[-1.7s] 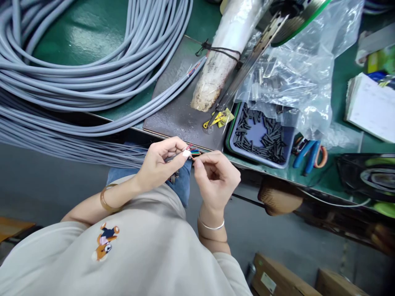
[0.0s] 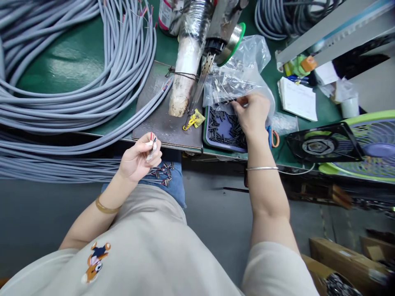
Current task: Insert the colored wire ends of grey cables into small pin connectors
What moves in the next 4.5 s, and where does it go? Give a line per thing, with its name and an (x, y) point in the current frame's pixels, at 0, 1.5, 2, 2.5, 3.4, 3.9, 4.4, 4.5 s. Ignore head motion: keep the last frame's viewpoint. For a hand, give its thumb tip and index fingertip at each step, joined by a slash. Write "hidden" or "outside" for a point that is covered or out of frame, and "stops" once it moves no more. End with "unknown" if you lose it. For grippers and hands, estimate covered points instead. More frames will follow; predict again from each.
grey cable with colored wire ends: (152, 145) (171, 150) (173, 168) (153, 173) (171, 152) (171, 149) stops
metal multi-pin connector: (230, 101) (268, 129) (225, 137) (219, 140) (206, 137) (202, 138) (198, 140) (197, 141)
thin silver solder wire: hidden hidden (226, 121) (222, 126) (216, 125) (214, 125) (210, 124) (209, 124)
left hand: (157, 146)/(147, 150) (176, 151)/(167, 155) (178, 168)/(174, 172) (153, 174)/(155, 177) (176, 152)/(166, 157) (177, 150)/(169, 152) (181, 150)/(168, 153) (181, 149)/(170, 153)
right hand: (233, 101)/(238, 106) (292, 126)/(294, 134) (236, 138)/(242, 141) (224, 142)/(231, 147) (209, 146)/(211, 149) (206, 148)/(208, 151) (203, 150)/(203, 151) (201, 151)/(201, 152)

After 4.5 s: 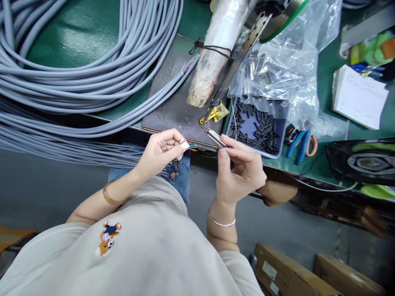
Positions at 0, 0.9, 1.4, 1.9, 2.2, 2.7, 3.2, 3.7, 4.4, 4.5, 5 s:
grey cable with colored wire ends: (186, 145) (197, 132) (198, 128) (198, 132) (197, 130) (198, 127) stops
metal multi-pin connector: (216, 138) (207, 129) (209, 124) (206, 128) (206, 126) (207, 123) (205, 127) (205, 124) stops
left hand: (196, 146)/(181, 149) (201, 132)/(193, 138) (202, 129)/(195, 134) (202, 134)/(194, 137) (201, 131)/(193, 136) (203, 127)/(196, 133) (201, 131)/(192, 134) (198, 130)/(192, 134) stops
right hand: (219, 151)/(219, 152) (212, 141)/(213, 145) (211, 136)/(214, 138) (212, 138)/(214, 144) (209, 138)/(211, 142) (207, 135)/(210, 138) (207, 137)/(210, 142) (206, 135)/(208, 138) stops

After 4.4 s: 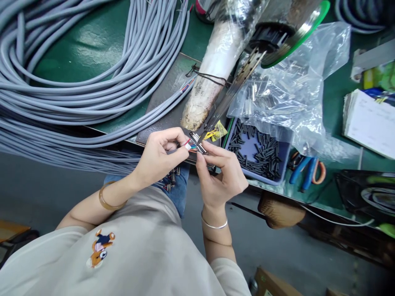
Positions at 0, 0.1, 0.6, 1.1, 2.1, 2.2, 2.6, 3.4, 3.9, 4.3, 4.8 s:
grey cable with colored wire ends: (188, 146) (188, 147) (188, 148) (188, 148) (186, 157) (186, 154) (188, 149) stops
metal multi-pin connector: (197, 143) (198, 144) (198, 145) (198, 146) (194, 151) (193, 149) (196, 145) stops
left hand: (192, 150)/(183, 153) (191, 150)/(183, 153) (190, 151)/(184, 155) (191, 152)/(185, 156) (193, 161)/(182, 159) (193, 160)/(182, 157) (194, 153)/(183, 152) (194, 151)/(182, 150) stops
right hand: (197, 154)/(200, 159) (198, 153)/(200, 157) (197, 154)/(201, 160) (196, 156)/(198, 162) (198, 162)/(200, 165) (198, 162)/(198, 165) (200, 159)/(200, 165) (197, 156)/(199, 162) (199, 154)/(201, 160) (199, 152)/(201, 157) (196, 156)/(199, 164)

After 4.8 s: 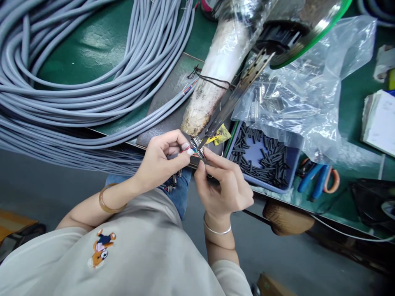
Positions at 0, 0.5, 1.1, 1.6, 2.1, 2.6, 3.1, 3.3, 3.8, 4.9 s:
grey cable with colored wire ends: (189, 151) (181, 166) (171, 169) (171, 167) (181, 154) (185, 149) (186, 149) (186, 149) (186, 150) (185, 172)
metal multi-pin connector: (197, 148) (192, 157) (197, 172) (187, 164) (193, 150) (197, 145) (197, 145) (198, 145) (197, 147) (200, 175)
left hand: (195, 155)/(185, 155) (188, 172)/(190, 156) (177, 170)/(172, 167) (173, 172)/(171, 169) (185, 159)/(181, 160) (188, 155)/(185, 156) (187, 155)/(185, 157) (188, 155)/(187, 156) (188, 155)/(183, 158) (195, 180)/(184, 173)
right hand: (197, 161)/(199, 170) (200, 165)/(201, 172) (212, 178)/(214, 180) (188, 176)/(188, 184) (198, 166)/(196, 168) (200, 160)/(201, 165) (199, 160)/(201, 164) (199, 159)/(200, 162) (200, 161)/(201, 166) (193, 181)/(197, 185)

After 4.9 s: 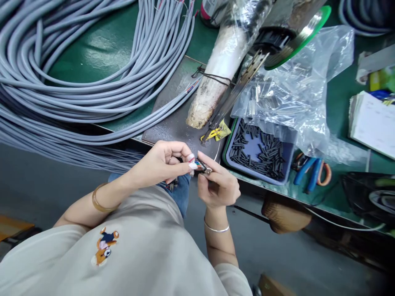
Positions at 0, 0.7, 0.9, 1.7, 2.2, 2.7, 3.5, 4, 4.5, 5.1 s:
grey cable with colored wire ends: (191, 163) (185, 174) (184, 163) (190, 144) (192, 142) (189, 149) (191, 141) (189, 144) (179, 176) (186, 161)
metal multi-pin connector: (204, 167) (200, 171) (197, 162) (202, 141) (203, 140) (199, 144) (201, 139) (200, 143) (191, 174) (200, 155)
thin silver solder wire: (218, 150) (233, 144) hidden hidden hidden (220, 134) (218, 135) (217, 135) (291, 154) (243, 134)
left hand: (201, 170)/(189, 164) (190, 178)/(183, 175) (193, 169)/(181, 165) (196, 148)/(187, 148) (200, 146)/(189, 146) (197, 152)/(190, 151) (194, 144)/(191, 146) (191, 149)/(190, 150) (172, 185)/(188, 182) (192, 166)/(190, 167)
right hand: (197, 173)/(201, 177) (228, 171)/(232, 166) (229, 178)/(239, 176) (204, 155)/(204, 160) (203, 153)/(205, 158) (204, 156)/(204, 159) (202, 151)/(203, 156) (200, 154)/(201, 159) (286, 184)/(273, 184) (255, 153)/(254, 156)

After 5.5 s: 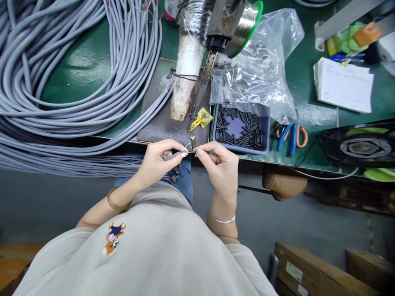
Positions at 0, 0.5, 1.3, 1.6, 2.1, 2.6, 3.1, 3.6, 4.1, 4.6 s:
grey cable with colored wire ends: (183, 152) (183, 152) (179, 156) (182, 158) (178, 150) (176, 140) (179, 133) (179, 131) (180, 133) (180, 130)
metal multi-pin connector: (193, 143) (191, 144) (192, 148) (190, 148) (186, 142) (184, 135) (187, 130) (188, 127) (188, 130) (188, 127)
left hand: (186, 154)/(187, 155) (184, 155)/(185, 155) (179, 165)/(185, 163) (186, 164)/(186, 164) (187, 154)/(175, 154) (187, 142)/(174, 143) (189, 134)/(175, 136) stops
right hand: (196, 150)/(193, 154) (194, 149)/(192, 155) (191, 153)/(189, 147) (192, 152)/(188, 143) (202, 147)/(197, 138) (194, 146)/(196, 150) (194, 139)/(197, 144) (193, 137)/(192, 141) (200, 143)/(201, 141) (192, 137)/(190, 137)

